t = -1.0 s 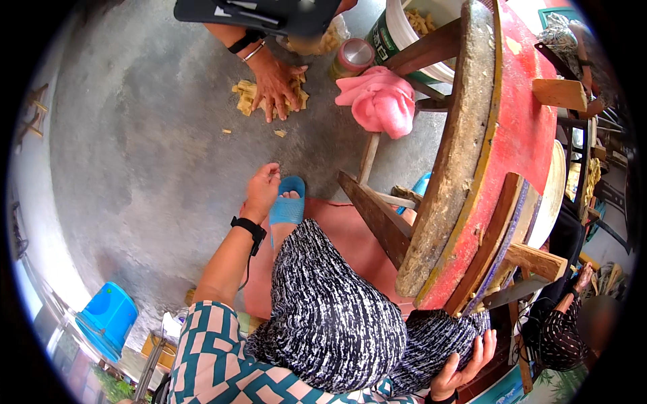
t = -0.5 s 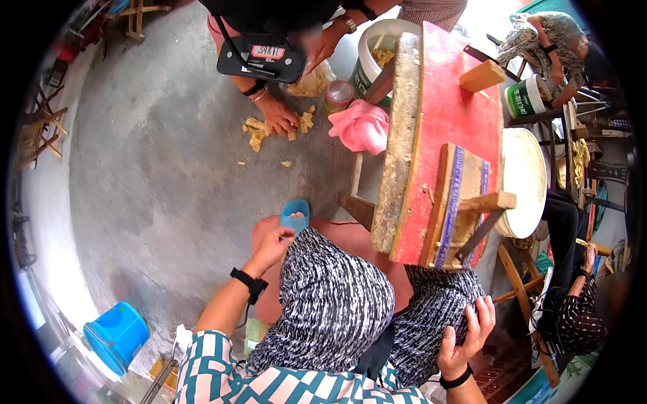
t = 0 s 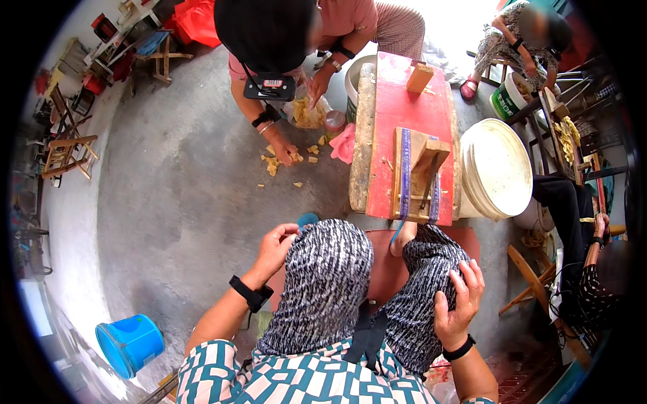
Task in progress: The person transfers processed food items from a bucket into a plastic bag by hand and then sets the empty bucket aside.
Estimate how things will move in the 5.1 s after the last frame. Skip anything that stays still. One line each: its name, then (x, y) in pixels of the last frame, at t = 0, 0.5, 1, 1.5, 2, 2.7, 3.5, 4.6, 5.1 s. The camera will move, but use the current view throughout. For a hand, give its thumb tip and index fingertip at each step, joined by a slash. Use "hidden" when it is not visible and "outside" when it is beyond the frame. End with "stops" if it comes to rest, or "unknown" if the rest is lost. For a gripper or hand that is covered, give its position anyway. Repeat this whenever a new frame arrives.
left hand: (294, 236)/(298, 229) (278, 229)/(283, 214) (278, 229)/(291, 212) (258, 235)/(270, 219) (246, 236)/(257, 221) (242, 236)/(255, 222) (242, 236)/(255, 222) (219, 241)/(230, 224) (221, 240)/(231, 224)

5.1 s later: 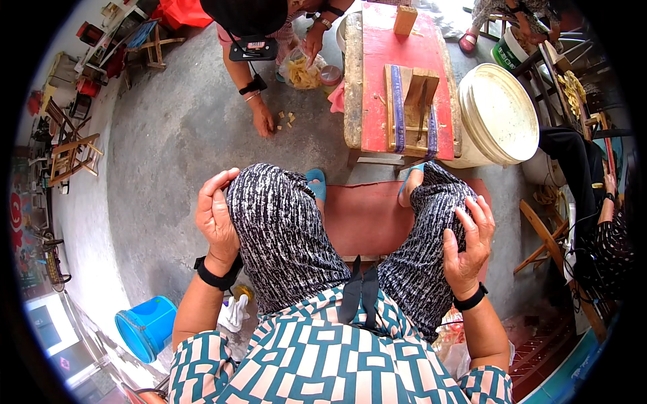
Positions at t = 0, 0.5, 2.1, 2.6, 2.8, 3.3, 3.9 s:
left hand: (216, 190)/(226, 173) (219, 188)/(230, 171) (220, 188)/(231, 171) (218, 187)/(228, 170) (216, 184)/(226, 168) (208, 181)/(216, 165) (213, 174)/(219, 160)

